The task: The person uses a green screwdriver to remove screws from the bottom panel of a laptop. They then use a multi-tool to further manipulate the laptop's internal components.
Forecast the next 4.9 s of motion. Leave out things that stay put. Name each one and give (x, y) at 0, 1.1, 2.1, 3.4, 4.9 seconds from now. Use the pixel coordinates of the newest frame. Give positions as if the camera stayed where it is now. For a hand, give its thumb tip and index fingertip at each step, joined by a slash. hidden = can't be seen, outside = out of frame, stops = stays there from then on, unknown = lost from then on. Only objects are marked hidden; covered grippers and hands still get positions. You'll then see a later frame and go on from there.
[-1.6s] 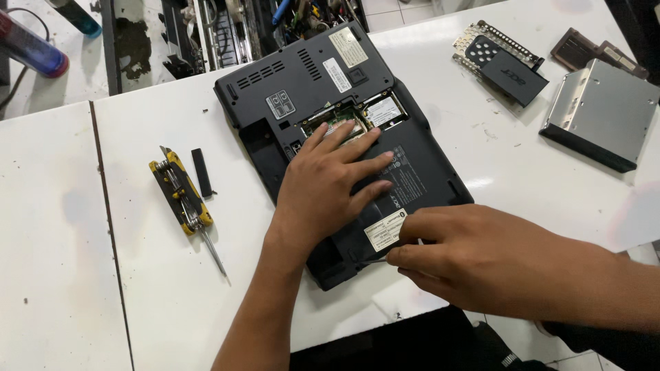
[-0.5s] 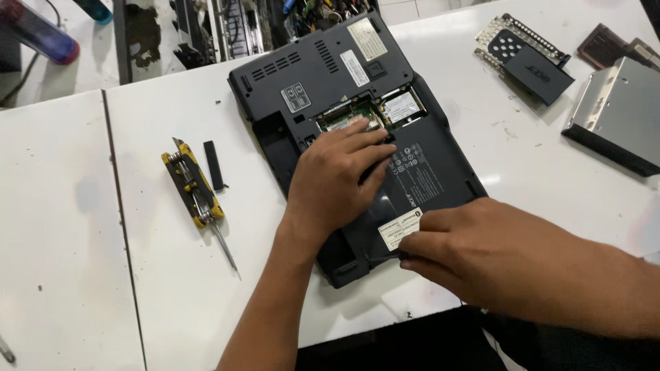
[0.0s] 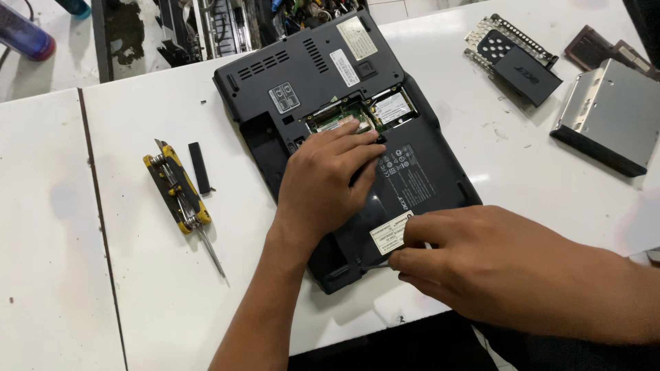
left hand: (375, 159)/(383, 150) (374, 159)/(380, 149) (332, 187)/(352, 170) (387, 181)/(397, 167) (378, 176)/(389, 168)
right hand: (410, 275)/(414, 270) (376, 293)/(379, 303) (359, 306)/(353, 312) (324, 326)/(349, 330) (368, 303)/(377, 316)

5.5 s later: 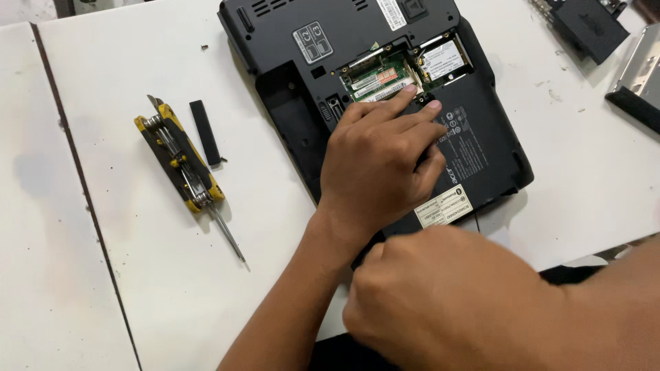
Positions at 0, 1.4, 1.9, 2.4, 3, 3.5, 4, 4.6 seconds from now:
black Acer laptop: (377, 105) (377, 105) (377, 105) (377, 105) (377, 105) (377, 105) (377, 105) (386, 88)
green-handled screwdriver: hidden (451, 254) (475, 237) (519, 257) (461, 233) (405, 272) (419, 269) (456, 272)
left hand: (427, 140)/(440, 135) (428, 144)/(441, 140) (432, 143)/(445, 136) (432, 144)/(445, 135) (423, 144)/(437, 136) (440, 159)/(440, 143) (446, 179)/(439, 147) (439, 160)/(424, 124)
right hand: (408, 307)/(414, 320) (439, 292)/(436, 275) (486, 228)/(456, 234) (536, 258)/(493, 264) (464, 242)/(443, 230) (419, 289)/(433, 279) (442, 289)/(425, 277) (439, 293)/(426, 261)

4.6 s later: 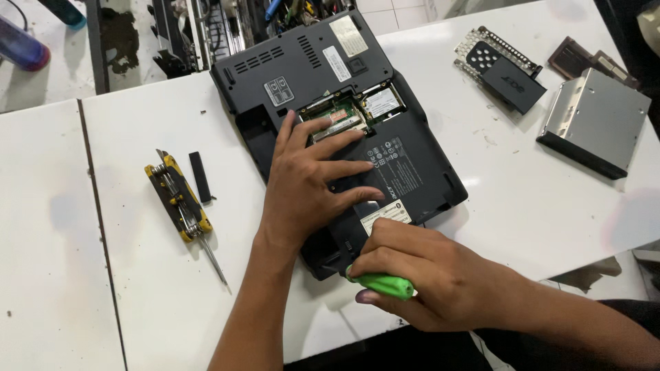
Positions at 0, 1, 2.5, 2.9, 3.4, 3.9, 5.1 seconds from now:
green-handled screwdriver: (375, 282) (413, 250) hidden hidden hidden (433, 249) hidden
left hand: (382, 195)/(370, 167) (385, 201)/(384, 165) (403, 199)/(393, 158) (397, 204)/(391, 158) (418, 202)/(425, 166) (411, 203)/(420, 172) (409, 207)/(420, 172)
right hand: (361, 299)/(354, 274) (393, 265)/(404, 242) (453, 246)/(491, 260) (479, 242)/(493, 257) (455, 272)/(474, 275) (450, 275)/(458, 283) (594, 174)/(530, 231)

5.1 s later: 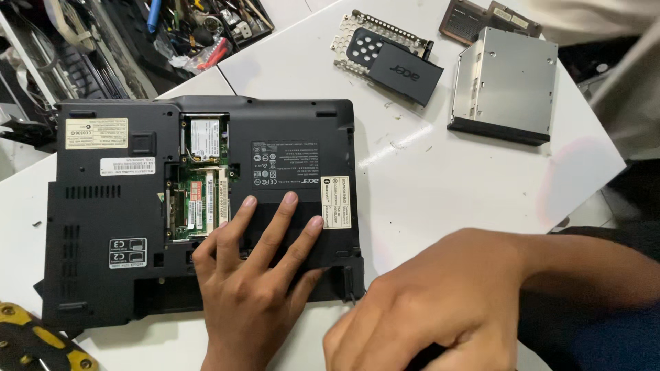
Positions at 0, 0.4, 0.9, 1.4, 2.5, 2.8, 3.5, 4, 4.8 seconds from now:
green-handled screwdriver: hidden hidden hidden (415, 338) hidden hidden (410, 312) (401, 316) hidden
left hand: (322, 259)/(319, 221) (318, 256)/(318, 220) (315, 258)/(319, 219) (313, 258)/(319, 220) (314, 254)/(318, 219) (313, 257)/(317, 220) (314, 255)/(316, 222) (318, 256)/(317, 223) (313, 247)/(313, 215)
right hand: outside/(413, 363) outside/(411, 353) (358, 369)/outside (406, 321)/(405, 341) (352, 362)/(385, 368) outside (460, 332)/(425, 324) (432, 366)/(418, 335) (395, 316)/(425, 330)

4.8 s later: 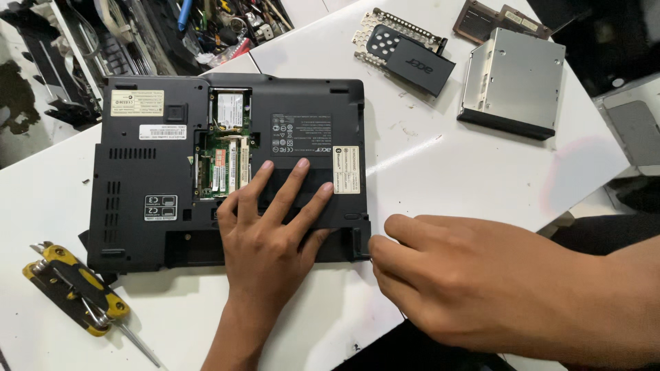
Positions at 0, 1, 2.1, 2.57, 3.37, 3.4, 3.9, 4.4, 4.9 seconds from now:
green-handled screwdriver: hidden hidden hidden (398, 249) (377, 259) (376, 260) (395, 246) (383, 246) (371, 245)
right hand: (402, 272)/(429, 288) (401, 266)/(408, 288) (417, 262)/(411, 276) (394, 266)/(398, 242) (396, 270)/(401, 282) (403, 267)/(406, 281) (418, 264)/(410, 247) (404, 254)/(403, 264) (374, 243)/(407, 232)

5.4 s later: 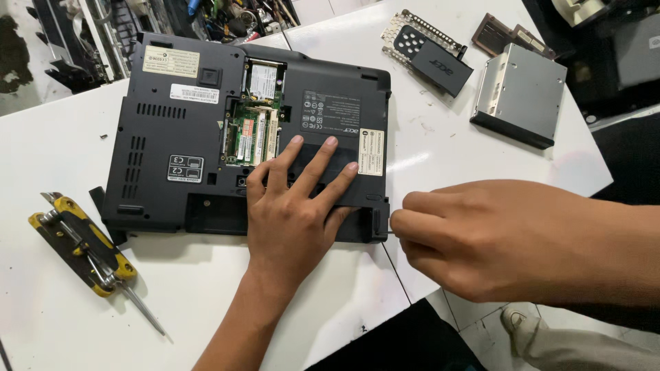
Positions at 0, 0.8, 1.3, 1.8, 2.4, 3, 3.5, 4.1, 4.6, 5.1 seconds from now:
right hand: (423, 234)/(453, 247) (461, 231)/(446, 249) (418, 244)/(441, 250) (418, 243)/(426, 259) (443, 229)/(430, 245) (412, 256)/(431, 262) (416, 252)/(408, 233) (411, 250)/(419, 261) (412, 260)/(423, 261) (416, 283)/(440, 259)

